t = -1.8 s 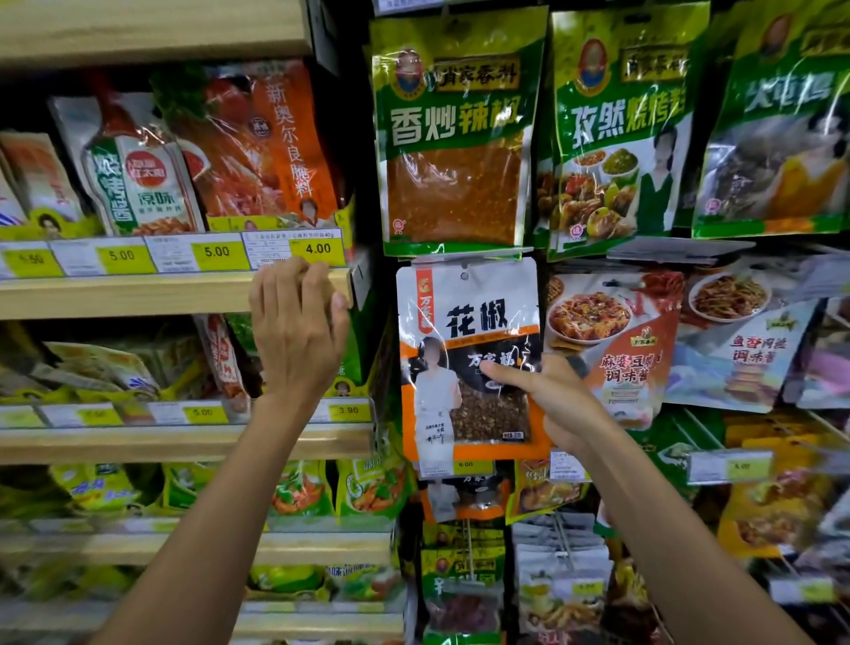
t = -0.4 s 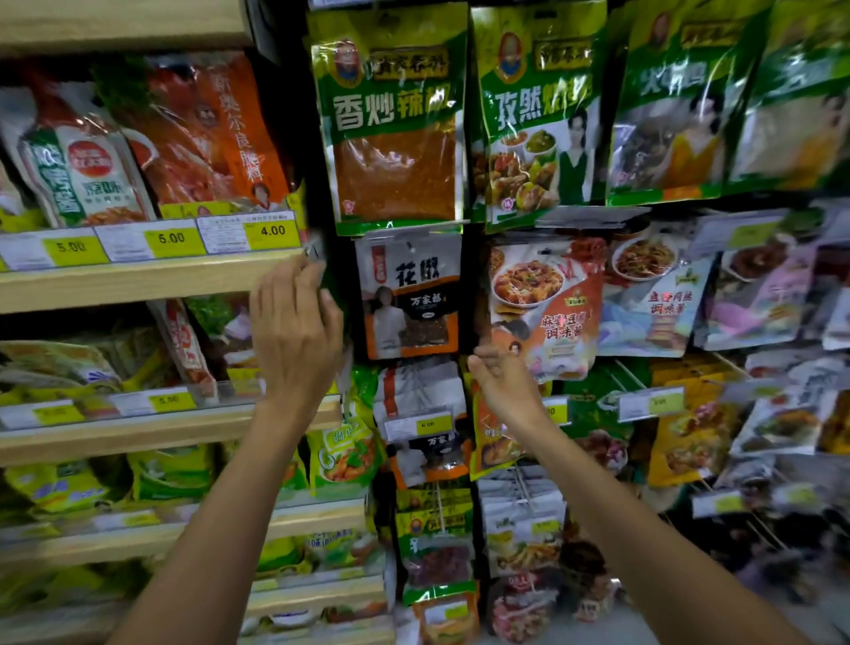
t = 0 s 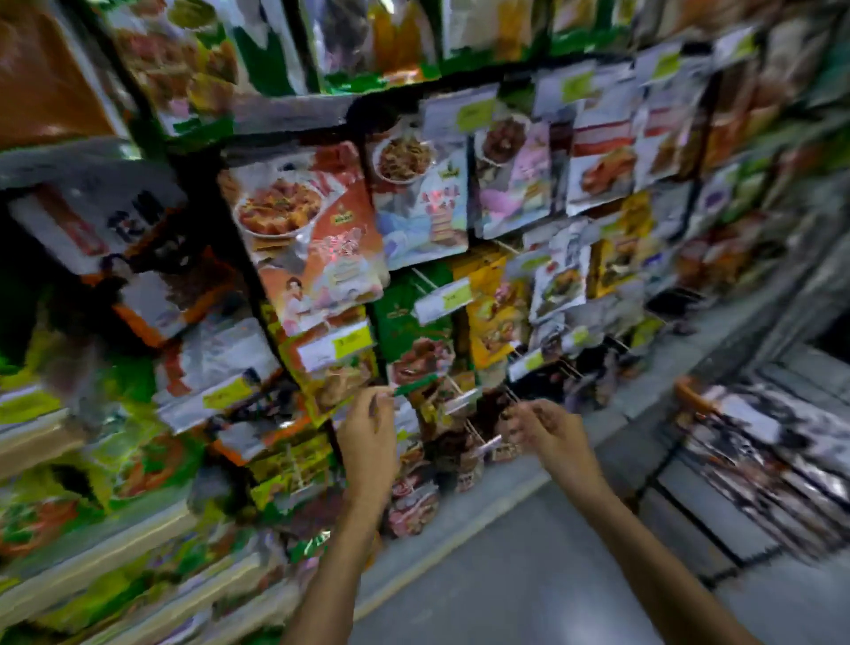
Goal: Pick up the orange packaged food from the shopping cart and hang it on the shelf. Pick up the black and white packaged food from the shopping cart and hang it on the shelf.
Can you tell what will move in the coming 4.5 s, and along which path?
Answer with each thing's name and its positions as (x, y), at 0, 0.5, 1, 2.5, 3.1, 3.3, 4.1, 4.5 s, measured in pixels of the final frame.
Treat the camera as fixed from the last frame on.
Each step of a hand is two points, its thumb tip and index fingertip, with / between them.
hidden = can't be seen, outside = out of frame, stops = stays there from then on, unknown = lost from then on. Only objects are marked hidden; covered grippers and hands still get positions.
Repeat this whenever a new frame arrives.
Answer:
white, black and orange peppercorn packet: hidden (744, 425) (744, 425) (807, 361) (748, 302) (731, 305) (754, 303) (769, 294)
white, black and orange peppercorn packet: hidden hidden hidden hidden (762, 417) (752, 431) (777, 426) (836, 359)
left hand: (382, 389)/(399, 396) (660, 471)/(680, 478) (732, 373)/(746, 379) (772, 326)/(754, 318) (741, 303)/(731, 301) (729, 304)/(712, 302) (740, 311)/(746, 303) (763, 298)/(742, 299)
right hand: (517, 407)/(512, 428) (825, 531)/(813, 536) outside (810, 381)/(806, 384) (786, 423)/(791, 430) (753, 435)/(771, 443) (772, 431)/(783, 439) (838, 368)/(838, 374)

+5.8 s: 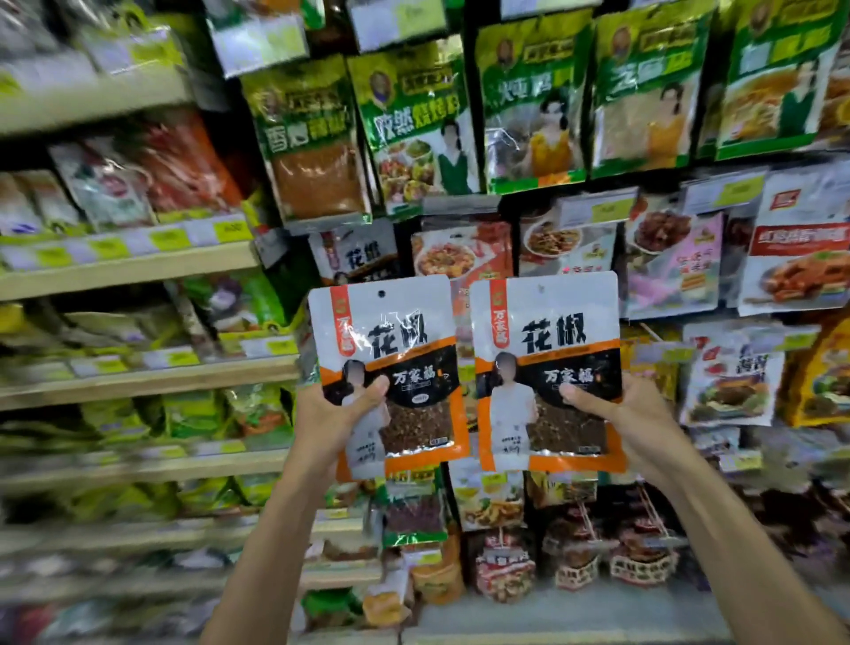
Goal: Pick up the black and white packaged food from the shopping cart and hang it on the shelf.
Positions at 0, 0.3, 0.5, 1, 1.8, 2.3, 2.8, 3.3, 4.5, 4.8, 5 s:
white, black and orange peppercorn packet: (390, 376) (327, 352) (331, 326) (353, 294) (361, 283) (350, 273) (322, 259) hidden hidden hidden hidden
white, black and orange peppercorn packet: (549, 372) (475, 343) (464, 329) (455, 307) (439, 307) (437, 311) (383, 309) (354, 300) (363, 276) stops
left hand: (384, 382)/(357, 405) (325, 356)/(279, 383) (328, 330)/(289, 355) (348, 294)/(341, 286) (357, 280)/(327, 282) (332, 295)/(320, 301) (238, 246)/(231, 231) (239, 253)/(229, 240) (235, 256)/(228, 239) (331, 335)/(338, 332) (457, 435)/(467, 443)
right hand: (561, 388)/(556, 372) (481, 353)/(485, 343) (468, 336)/(473, 327) (459, 314)/(461, 308) (440, 313)/(449, 306) (439, 319)/(446, 312) (384, 316)/(389, 309) (358, 305)/(365, 297) (387, 305)/(404, 295) (470, 371)/(461, 376) (586, 490)/(573, 499)

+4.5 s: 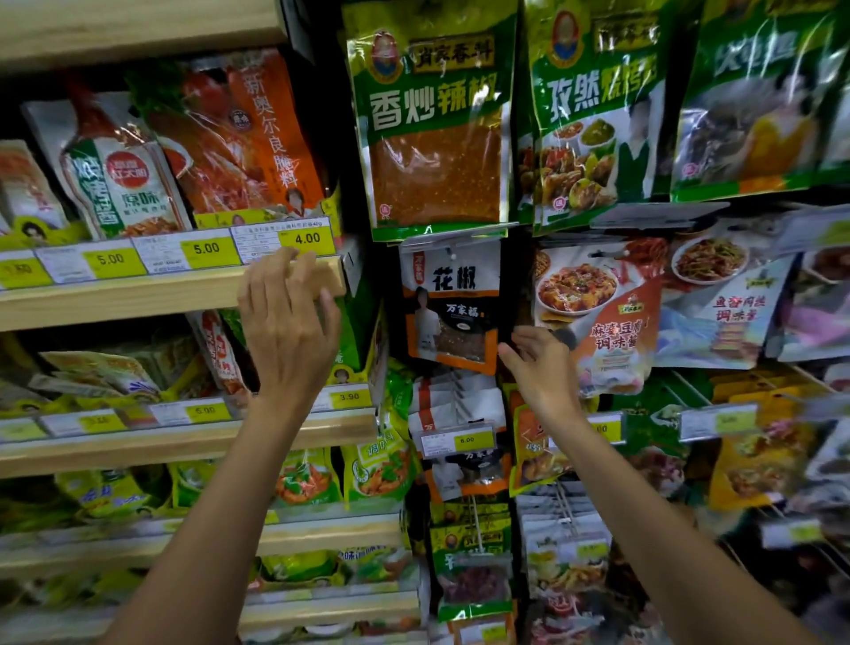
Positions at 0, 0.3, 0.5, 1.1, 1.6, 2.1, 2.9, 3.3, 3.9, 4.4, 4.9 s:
left hand: (315, 279)/(302, 255) (453, 397)/(452, 388) (612, 530)/(621, 539) outside outside outside outside outside outside outside outside
right hand: (499, 344)/(513, 329) (645, 447)/(629, 452) (839, 629)/(820, 642) outside outside outside outside outside outside outside outside

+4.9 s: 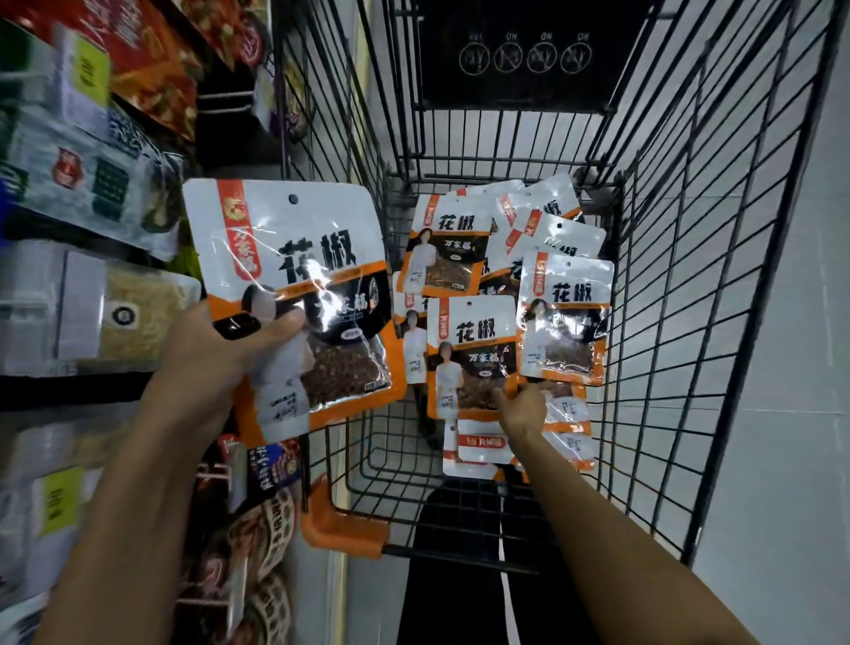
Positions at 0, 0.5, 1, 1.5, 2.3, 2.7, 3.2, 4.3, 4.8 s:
white, black and orange peppercorn packet: (300, 309) (280, 316) (252, 350) (166, 573) hidden hidden hidden hidden hidden
white, black and orange peppercorn packet: (473, 358) (450, 351) (452, 362) (487, 352) hidden hidden hidden hidden hidden
left hand: (299, 316)/(287, 302) (276, 322)/(266, 298) (251, 352)/(231, 312) (154, 597)/(103, 548) unknown
right hand: (494, 391)/(508, 395) (462, 368)/(469, 382) (470, 371)/(472, 374) (505, 391)/(501, 365) unknown

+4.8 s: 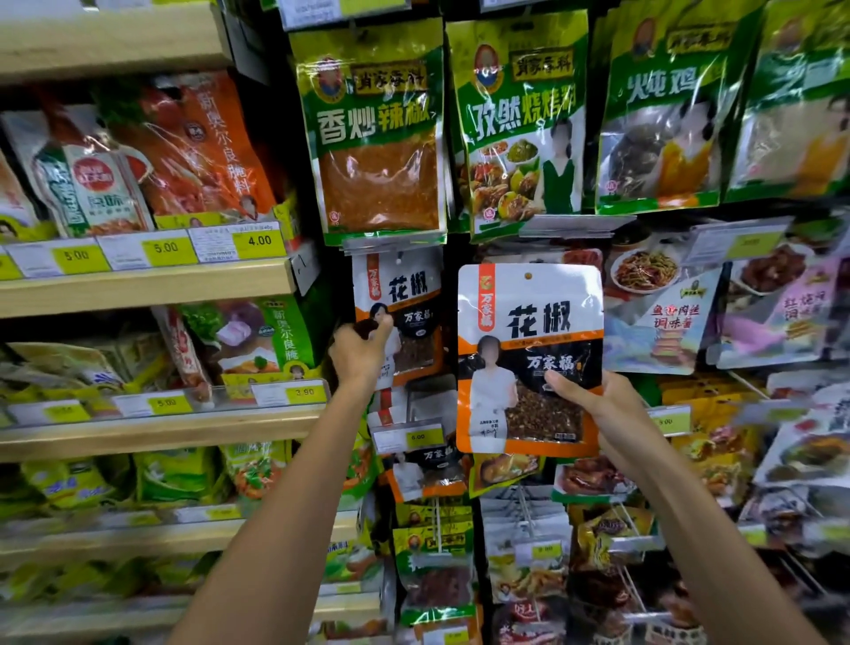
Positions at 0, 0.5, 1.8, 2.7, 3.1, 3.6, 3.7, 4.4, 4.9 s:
white, black and orange peppercorn packet: (400, 314) (377, 298) hidden hidden hidden hidden hidden hidden hidden
white, black and orange peppercorn packet: (530, 359) (453, 356) (401, 324) (406, 306) hidden hidden hidden hidden hidden
left hand: (387, 313)/(377, 335) (279, 273)/(269, 255) (278, 273)/(267, 260) (437, 406)/(441, 407) outside outside outside outside outside
right hand: (547, 373)/(540, 353) (472, 368)/(471, 357) (417, 331)/(433, 318) (589, 464)/(576, 467) outside outside outside outside outside

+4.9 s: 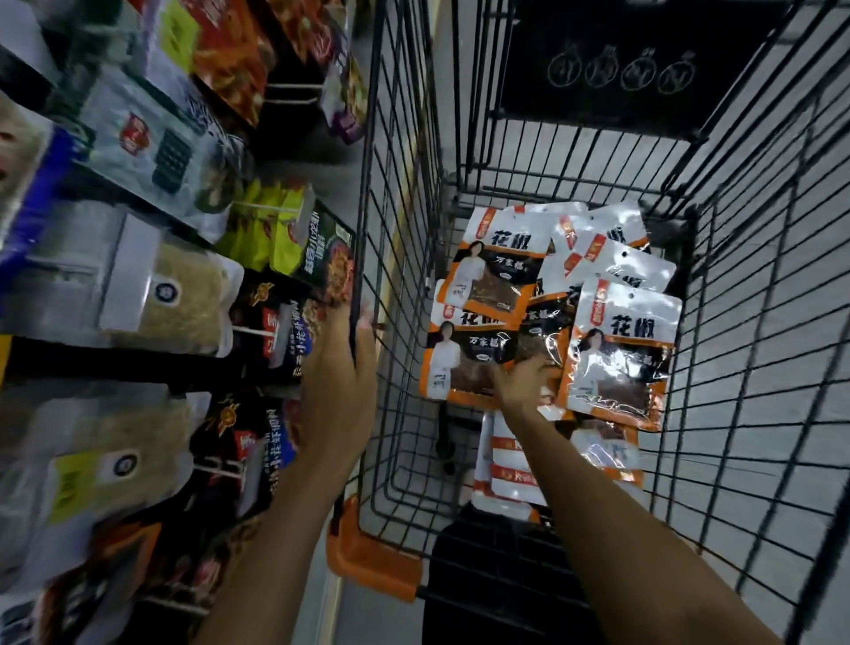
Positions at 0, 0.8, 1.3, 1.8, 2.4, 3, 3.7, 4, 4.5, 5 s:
white, black and orange peppercorn packet: (467, 356) (526, 374) (510, 358) (489, 345) (477, 346) (444, 380) hidden hidden hidden hidden
white, black and orange peppercorn packet: (620, 352) (620, 352) (620, 352) (601, 346) (610, 347) (686, 338) hidden hidden hidden hidden
left hand: (363, 316)/(369, 304) (368, 315)/(358, 285) (528, 346)/(498, 337) (498, 329)/(485, 313) (485, 334)/(477, 321) (490, 402)/(414, 356) unknown
right hand: (485, 361)/(527, 357) (542, 398)/(550, 401) (592, 365)/(577, 370) (598, 368)/(635, 369) (589, 365)/(607, 365) (674, 362)/(691, 359) unknown

